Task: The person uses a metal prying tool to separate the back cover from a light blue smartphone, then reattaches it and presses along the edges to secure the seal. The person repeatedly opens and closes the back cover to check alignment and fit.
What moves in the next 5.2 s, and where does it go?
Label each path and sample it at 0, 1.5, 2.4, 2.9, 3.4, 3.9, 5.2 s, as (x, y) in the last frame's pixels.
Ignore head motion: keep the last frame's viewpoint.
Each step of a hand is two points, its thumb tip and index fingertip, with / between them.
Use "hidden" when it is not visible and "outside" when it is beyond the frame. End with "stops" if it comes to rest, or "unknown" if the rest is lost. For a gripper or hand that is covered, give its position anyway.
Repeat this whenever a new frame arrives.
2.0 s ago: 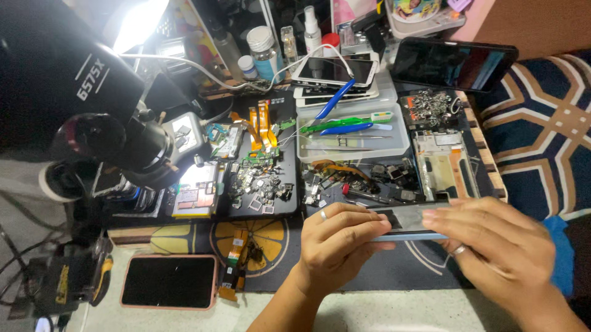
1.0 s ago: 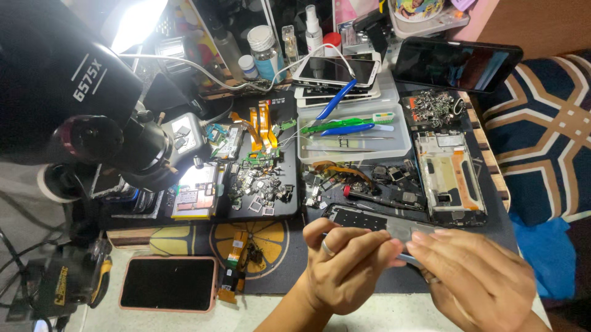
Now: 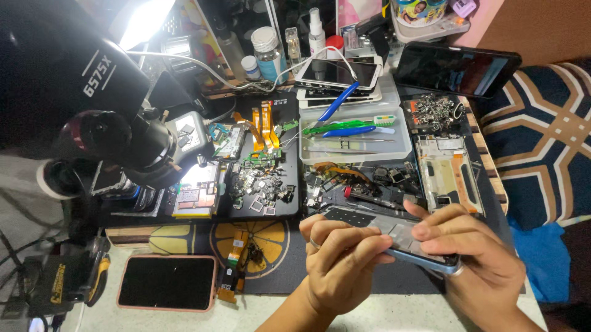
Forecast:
light blue smartphone: (390, 236) (373, 237) (393, 219) (415, 208) (395, 201) (403, 210) (374, 212)
left hand: (396, 255)/(386, 239) (384, 271)/(374, 258) (393, 253)/(391, 247) (375, 214)/(372, 201) (355, 213)/(364, 202) (366, 222)/(368, 213) (357, 202)/(356, 203)
right hand: (423, 253)/(424, 248) (406, 276)/(403, 250) (418, 259)/(413, 247) (470, 217)/(474, 204) (419, 222)/(427, 203) (433, 224)/(437, 216) (388, 230)/(381, 219)

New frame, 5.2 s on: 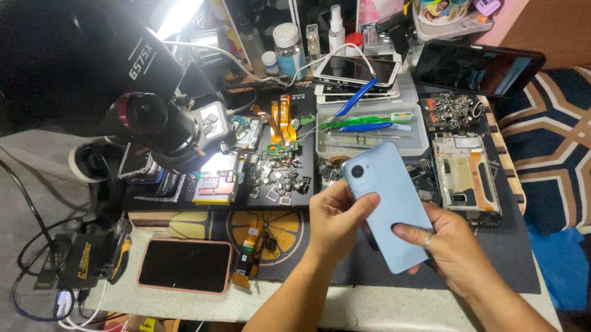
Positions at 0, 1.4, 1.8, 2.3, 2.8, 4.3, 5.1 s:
light blue smartphone: (389, 207) (321, 219) (317, 208) (323, 197) (337, 207) (403, 241) (422, 222)
left hand: (373, 195)/(371, 196) (314, 179)/(331, 196) (307, 180)/(341, 188) (313, 176)/(347, 187) (330, 173)/(352, 194) (379, 187)/(379, 190) (350, 181)/(346, 179)
right hand: (402, 225)/(395, 214) (446, 192)/(462, 173) (397, 139)/(373, 133) (371, 133)/(353, 133) (364, 133)/(365, 125) (450, 219)/(431, 202) (441, 181)/(433, 178)

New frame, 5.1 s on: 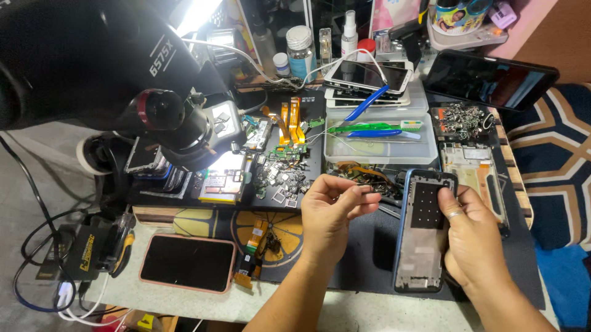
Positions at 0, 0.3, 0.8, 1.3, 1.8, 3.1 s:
light blue smartphone: (424, 231) (419, 222) (396, 203) (396, 212) (396, 208) (405, 211)
left hand: (356, 187)/(352, 185) (383, 201)/(381, 192) (369, 194)/(366, 188) (373, 198)/(371, 192) (371, 197)/(369, 191) (385, 207)/(382, 203)
right hand: (444, 192)/(437, 188) (442, 195)/(437, 182) (405, 218)/(414, 222) (401, 223)/(421, 244) (403, 220)/(422, 235) (411, 207)/(424, 186)

